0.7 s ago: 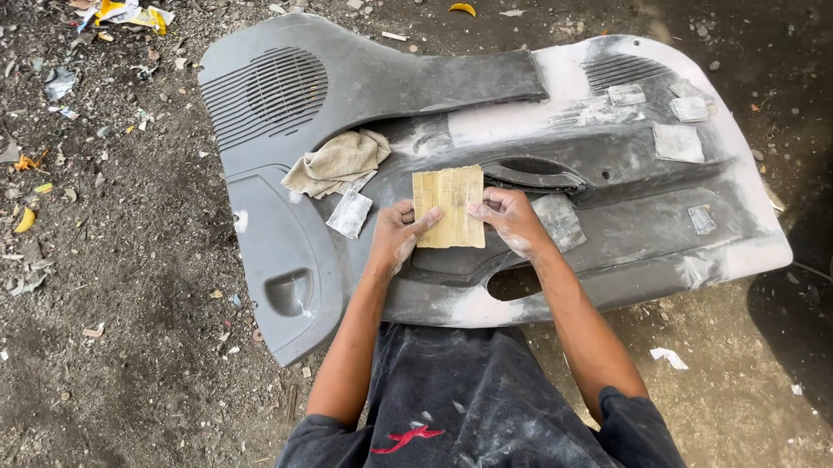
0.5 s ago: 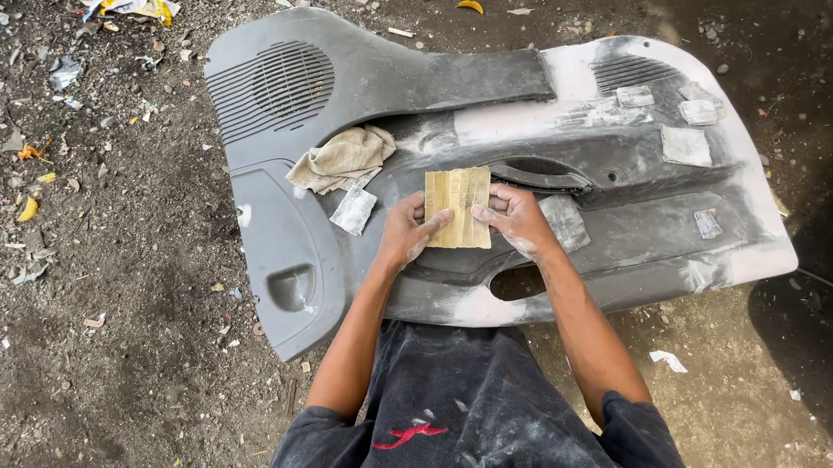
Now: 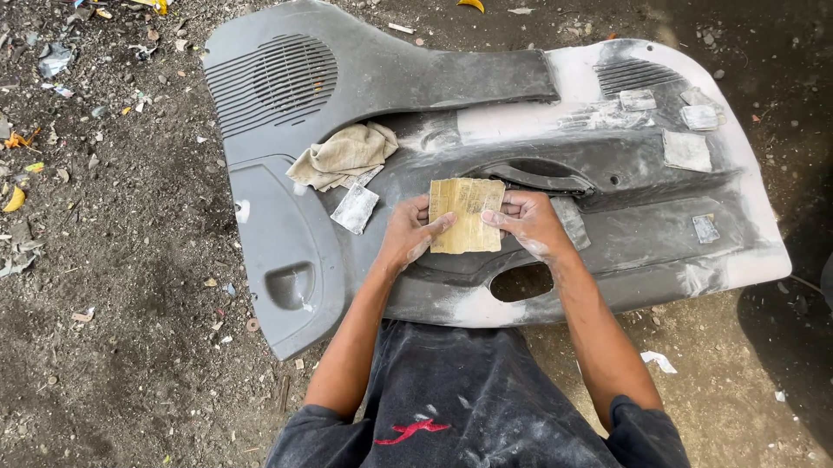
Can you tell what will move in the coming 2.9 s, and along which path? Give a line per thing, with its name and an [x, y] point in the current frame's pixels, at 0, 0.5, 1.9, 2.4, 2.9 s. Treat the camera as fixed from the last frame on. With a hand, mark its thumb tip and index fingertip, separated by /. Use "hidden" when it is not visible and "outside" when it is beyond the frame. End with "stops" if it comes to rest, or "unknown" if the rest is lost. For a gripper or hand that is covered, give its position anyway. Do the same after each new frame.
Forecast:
yellow-backed sandpaper sheet: [466, 216] [465, 213] [455, 214] [506, 207] [591, 126]
left hand: [453, 217]/[451, 206] [460, 207]/[449, 207] [444, 189]/[442, 194] [487, 180]/[496, 190] [477, 150]/[463, 142]
right hand: [487, 216]/[483, 200] [465, 213]/[470, 201] [471, 220]/[464, 209] [523, 208]/[516, 200] [590, 139]/[564, 109]

